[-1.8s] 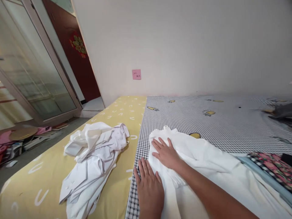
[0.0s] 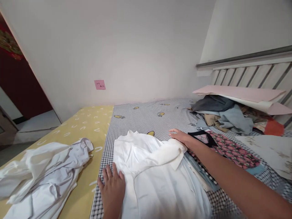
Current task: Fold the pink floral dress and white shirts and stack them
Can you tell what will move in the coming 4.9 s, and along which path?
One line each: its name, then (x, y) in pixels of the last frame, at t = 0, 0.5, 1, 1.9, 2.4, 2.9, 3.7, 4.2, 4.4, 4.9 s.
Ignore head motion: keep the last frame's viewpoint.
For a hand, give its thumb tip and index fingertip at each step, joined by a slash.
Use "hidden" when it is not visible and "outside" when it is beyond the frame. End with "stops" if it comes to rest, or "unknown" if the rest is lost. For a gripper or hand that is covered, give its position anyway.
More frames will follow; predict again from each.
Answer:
white long-sleeved shirt: (155, 181) (154, 185) (155, 183) (155, 196) (153, 192) (159, 188) (152, 185) (156, 177) (157, 184) (163, 203)
left hand: (118, 174)/(112, 164) (119, 173)/(113, 164) (118, 174)/(113, 165) (120, 173)/(114, 165) (120, 174)/(114, 165) (119, 175)/(114, 166) (119, 175)/(114, 166) (119, 174)/(113, 166) (118, 173)/(114, 165) outside
right hand: (167, 133)/(168, 132) (189, 165)/(191, 166) (184, 150)/(191, 154) outside/(169, 212) (178, 209)/(170, 201) (195, 128)/(192, 128) (145, 147)/(148, 139) (126, 169)/(126, 161) (126, 167)/(127, 158) outside

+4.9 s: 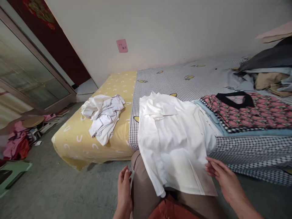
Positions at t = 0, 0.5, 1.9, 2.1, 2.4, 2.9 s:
white long-sleeved shirt: (173, 137) (174, 138) (172, 137) (173, 136) (172, 135) (174, 147)
left hand: (126, 169)/(128, 167) (149, 154)/(143, 149) (146, 159)/(140, 153) (151, 154)/(142, 149) (149, 154)/(148, 158) (146, 156)/(139, 154)
right hand: (209, 161)/(207, 159) (201, 160)/(196, 161) (201, 172)/(199, 168) (200, 172)/(197, 167) (202, 166)/(198, 160) (213, 173)/(209, 162)

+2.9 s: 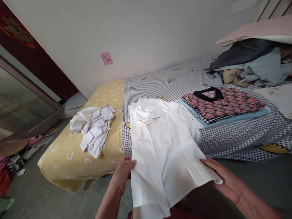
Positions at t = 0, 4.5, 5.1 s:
white long-sleeved shirt: (164, 146) (152, 142) (155, 141)
right hand: (200, 163)/(197, 154) (181, 157)/(179, 158) (187, 184)/(184, 172)

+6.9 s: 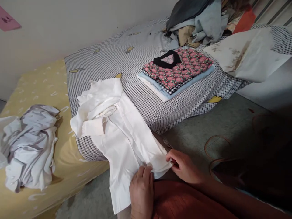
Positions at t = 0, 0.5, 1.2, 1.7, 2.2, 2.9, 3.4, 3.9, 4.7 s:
white long-sleeved shirt: (122, 137) (124, 137) (117, 132) (114, 122) (113, 122) (111, 120) (115, 120) stops
left hand: (148, 172)/(153, 168) (149, 172)/(153, 168) (92, 139)/(82, 136) (35, 140)/(41, 141) outside (5, 111)/(6, 121) (53, 155)/(60, 155) (46, 142)/(46, 153) (99, 110)/(101, 102)
right hand: (175, 164)/(169, 163) (164, 138)/(161, 137) (111, 100)/(106, 92) (113, 107)/(111, 101) (114, 108)/(113, 102) (113, 106)/(111, 101) stops

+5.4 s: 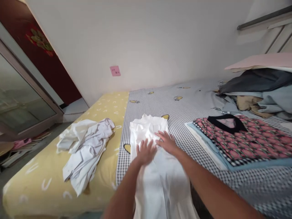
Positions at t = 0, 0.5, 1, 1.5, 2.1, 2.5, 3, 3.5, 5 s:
white long-sleeved shirt: (157, 164) (161, 184) (161, 184) (163, 188) (164, 190) (163, 189) (164, 190) (163, 189) (160, 187)
left hand: (154, 147)/(152, 141) outside (121, 199)/(133, 187) outside outside outside outside outside outside
right hand: (157, 139)/(155, 133) outside/(210, 208) outside/(184, 216) outside outside outside outside outside outside

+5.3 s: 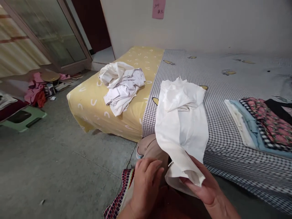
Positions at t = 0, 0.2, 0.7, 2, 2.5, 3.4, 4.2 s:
left hand: (160, 166)/(163, 163) (168, 165)/(167, 162) (167, 163)/(170, 167) (146, 182)/(155, 160) (143, 155)/(159, 148) (153, 153)/(160, 153) (164, 164)/(163, 166)
right hand: (180, 153)/(174, 155) (178, 155)/(175, 156) (180, 157)/(176, 158) (174, 160)/(172, 159) (214, 173)/(201, 160) (195, 162)/(185, 162) (192, 168)/(184, 173)

